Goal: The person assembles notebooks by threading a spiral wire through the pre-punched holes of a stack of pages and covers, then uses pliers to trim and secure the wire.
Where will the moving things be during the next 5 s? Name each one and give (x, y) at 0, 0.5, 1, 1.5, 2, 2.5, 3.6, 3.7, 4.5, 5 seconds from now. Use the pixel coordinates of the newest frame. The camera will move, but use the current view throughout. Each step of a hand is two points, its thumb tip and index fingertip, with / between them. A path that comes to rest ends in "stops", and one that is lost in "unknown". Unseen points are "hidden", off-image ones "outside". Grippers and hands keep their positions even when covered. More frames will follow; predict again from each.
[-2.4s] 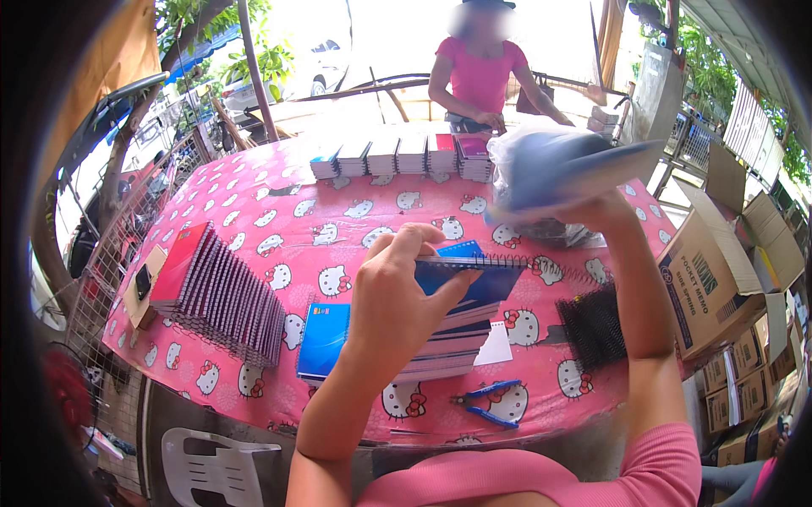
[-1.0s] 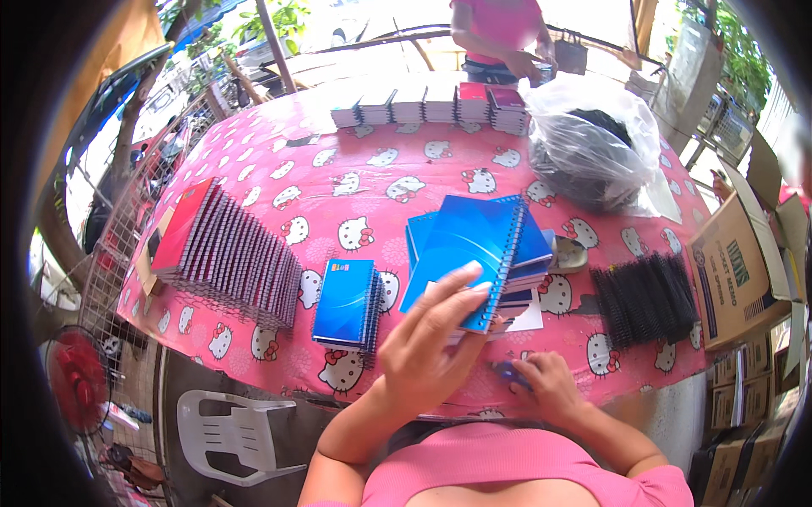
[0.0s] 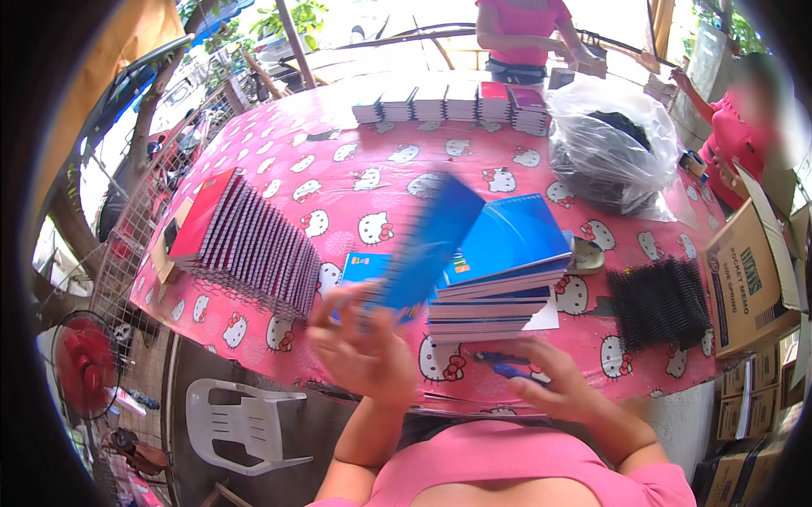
blue notebook: (425, 247) (360, 294) (361, 290) (362, 297) stops
blue notebook: (507, 237) (507, 237) (507, 237) (507, 237) (500, 243) (492, 252) stops
black spiral wire: (403, 243) (338, 278) (344, 273) (339, 286) stops
left hand: (375, 297)/(365, 312) (325, 309)/(326, 304) (339, 306)/(334, 302) unknown
right hand: (506, 389)/(500, 353) (347, 321)/(365, 275) (344, 285)/(376, 245) (563, 318)/(568, 286) (556, 200)/(542, 192) (530, 221)/(519, 205) (557, 206)/(552, 186) (559, 205)/(553, 186) stops

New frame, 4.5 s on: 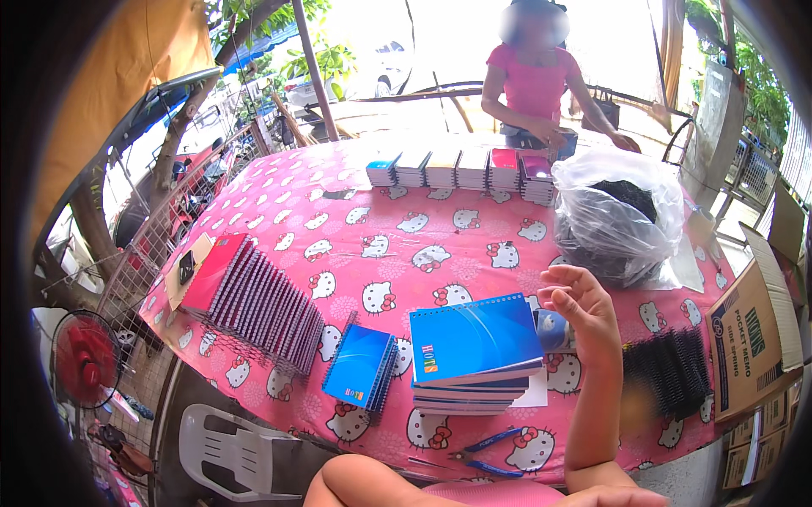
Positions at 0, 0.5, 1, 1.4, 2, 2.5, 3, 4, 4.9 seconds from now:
blue notebook: (476, 338) (476, 338) (476, 338) (479, 339) (478, 339) (478, 338) (503, 315) (492, 317) (502, 310)
black spiral wire: hidden hidden hidden hidden hidden hidden hidden (625, 377) (604, 309)
left hand: outside/(659, 503) outside outside/(677, 505) outside outside outside/(583, 472) (485, 305)/(488, 281) (490, 290)/(490, 270) (499, 295)/(501, 274)
right hand: (554, 290)/(550, 270) (553, 290)/(549, 270) (547, 297)/(539, 275) (522, 316)/(515, 287) (519, 314)/(514, 288) (520, 317)/(513, 296) (518, 317)/(527, 286) (623, 357)/(630, 350) (592, 317)/(591, 297)

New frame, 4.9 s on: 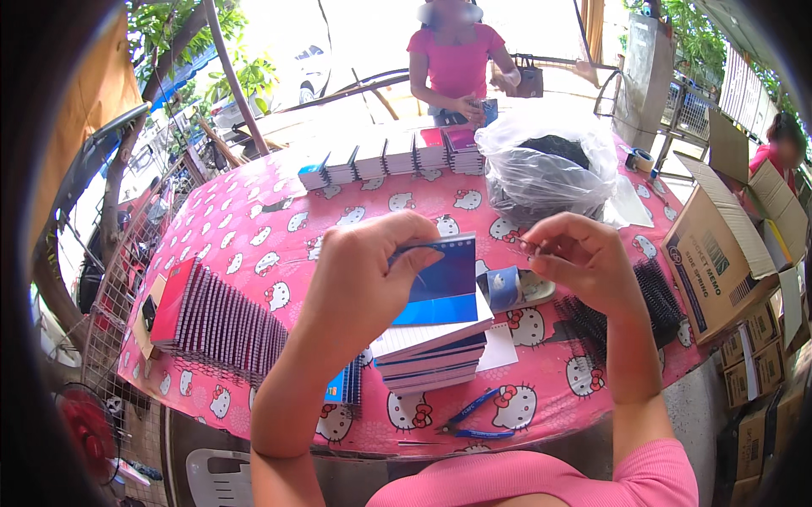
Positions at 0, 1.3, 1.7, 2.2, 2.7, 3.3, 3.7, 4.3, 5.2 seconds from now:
blue slipper: (516, 289) (516, 289) (516, 289) (511, 288) (509, 198) (460, 211) (412, 216) (518, 283) (518, 283)
blue-handled pliers: (472, 421) (472, 421) (472, 421) (472, 421) (472, 421) (472, 421) (472, 421) (472, 421) (504, 398)
blue notebook: (431, 269) (433, 285) (434, 294) (434, 293) (434, 297) (431, 294) (419, 298) (408, 261) (434, 323)
black spiral wire: (539, 251) (512, 247) (515, 263) (527, 254) (528, 257) (480, 258) (422, 268) (430, 247) (477, 330)
left hand: (430, 259)/(428, 239) (447, 273)/(432, 251) (447, 285)/(430, 263) (445, 284)/(429, 264) (436, 281)/(414, 262) (434, 281)/(402, 239) (371, 296)/(345, 264) (418, 339)/(400, 322) (460, 384)/(461, 367)
right hand: (529, 262)/(524, 243) (473, 254)/(477, 239) (456, 233)/(448, 227) (513, 293)/(509, 260) (515, 236)/(515, 210) (496, 222)/(471, 189) (449, 217)/(427, 189) (526, 331)/(532, 304) (520, 415)/(504, 396)

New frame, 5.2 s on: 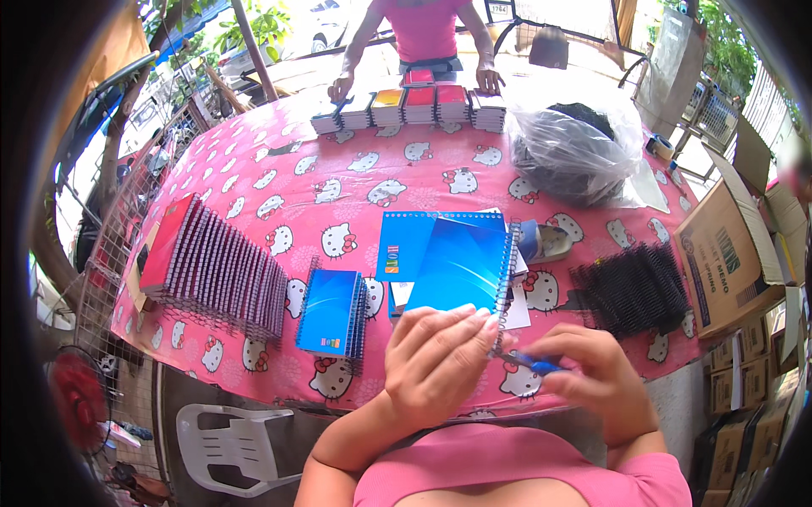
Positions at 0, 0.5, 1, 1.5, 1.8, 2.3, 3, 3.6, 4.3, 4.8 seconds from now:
blue slipper: (542, 242) (542, 242) (542, 242) (542, 242) (542, 242) (542, 242) (542, 242) (542, 242) (542, 242) (562, 165)
blue notebook: (462, 273) (282, 374) (326, 319) stops
blue notebook: (412, 245) (412, 245) (496, 200) (454, 244) (486, 239) (481, 239) (488, 246) (486, 248) (477, 251) (490, 256)
black spiral wire: (506, 285) (301, 393) (350, 326) stops
black spiral wire: hidden hidden hidden hidden hidden (602, 287) (571, 230) (560, 221) (538, 230) (575, 227)
left hand: (486, 343)/(493, 324) (254, 350)/(254, 316) (345, 255)/(324, 216) (409, 247)/(384, 185) (455, 226)/(460, 184) (465, 227)/(463, 206) (484, 225)/(468, 211) (484, 229)/(471, 209) (476, 241)/(469, 211) (496, 232)/(468, 199)
right hand: (545, 383)/(528, 360) (543, 320)/(546, 297) (528, 206)/(539, 178) (468, 247)/(483, 206) (494, 252)/(502, 216) (577, 297)/(577, 279) (557, 240)/(547, 213) (550, 234)/(545, 208) (541, 216)/(527, 194) (544, 203)/(546, 170)

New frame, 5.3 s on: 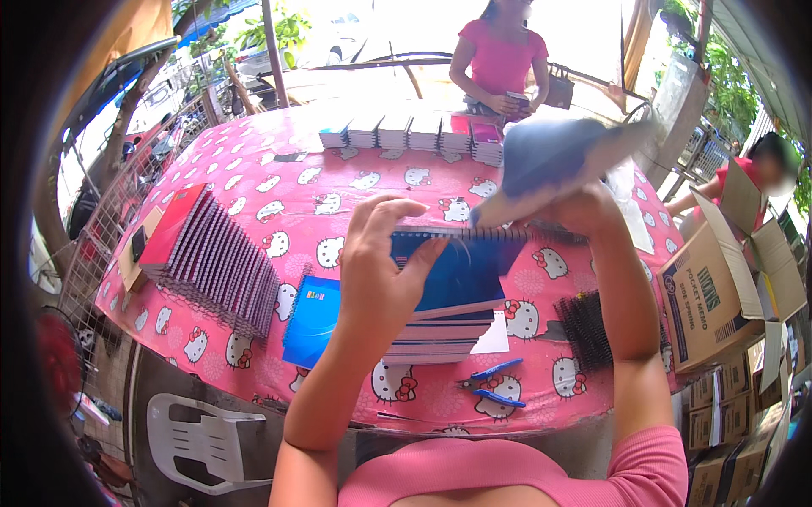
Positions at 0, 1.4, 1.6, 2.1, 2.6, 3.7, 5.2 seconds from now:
blue slipper: (561, 165) (522, 272) stops
blue-handled pliers: (490, 384) (494, 385) (518, 363) (471, 378) (485, 388) stops
blue notebook: (457, 257) (443, 275) (441, 275) (373, 269) (316, 320) (309, 309) (309, 309)
blue notebook: (463, 290) (463, 290) (463, 290) (463, 290) (463, 290) (463, 290) (439, 268)
black spiral wire: (507, 233) (477, 279) (472, 278) (350, 261) (288, 304) stops
left hand: (444, 234)/(421, 201) (459, 330)/(452, 314) (459, 329)/(450, 314) (334, 315)/(322, 323) (272, 332)/(278, 322) (233, 349)/(272, 351) (448, 260)/(457, 228)
right hand: (524, 201)/(503, 155) (490, 401)/(494, 369) (501, 386)/(512, 340) (474, 392)/(467, 366) (439, 223)/(431, 200) (473, 253)/(456, 225) (563, 310)/(580, 298)

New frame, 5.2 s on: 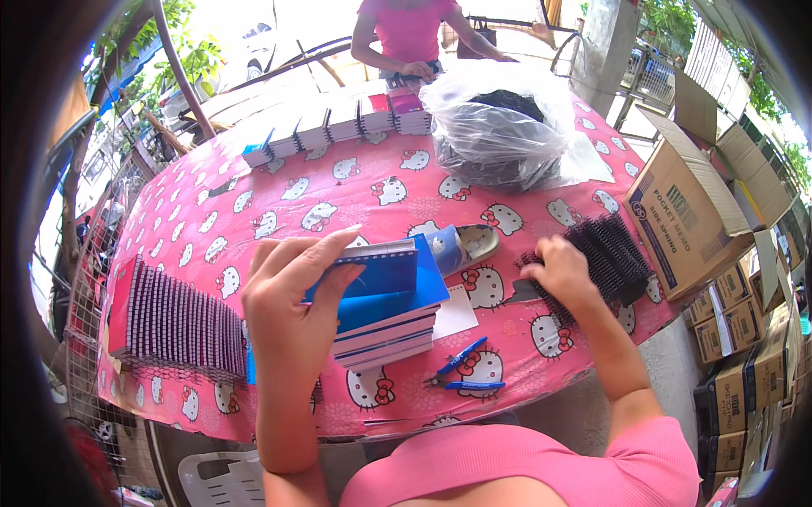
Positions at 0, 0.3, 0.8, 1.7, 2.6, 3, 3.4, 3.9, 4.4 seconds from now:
blue slipper: (462, 246) (462, 246) (462, 246) hidden (447, 184) (361, 195) (396, 190) (455, 255) (455, 255)
blue-handled pliers: (463, 371) (463, 371) (463, 371) (463, 371) (463, 371) (463, 371) (463, 371) (457, 375) (451, 354)
blue notebook: (368, 270) (377, 265) (379, 277) (376, 278) (394, 276) (384, 276) (382, 258) (383, 277) (387, 274)
black spiral wire: (543, 281) (542, 281) (467, 217) (445, 243) (432, 246) (391, 253) (371, 236) (409, 283) (413, 281)
left hand: (359, 267)/(356, 231) (369, 256)/(353, 232) (368, 254)/(353, 237) (374, 266)/(359, 242) (388, 262)/(349, 237) (324, 274)/(283, 244) (320, 287)/(301, 263) (397, 332)/(388, 322) (404, 336)/(396, 323)
right hand: (525, 270)/(540, 252) (530, 268)/(536, 251) (444, 236)/(442, 211) (430, 243)/(410, 220) (441, 192)/(436, 160) (389, 215)/(365, 178) (454, 202)/(448, 172) (470, 387)/(465, 357) (458, 371)/(454, 335)

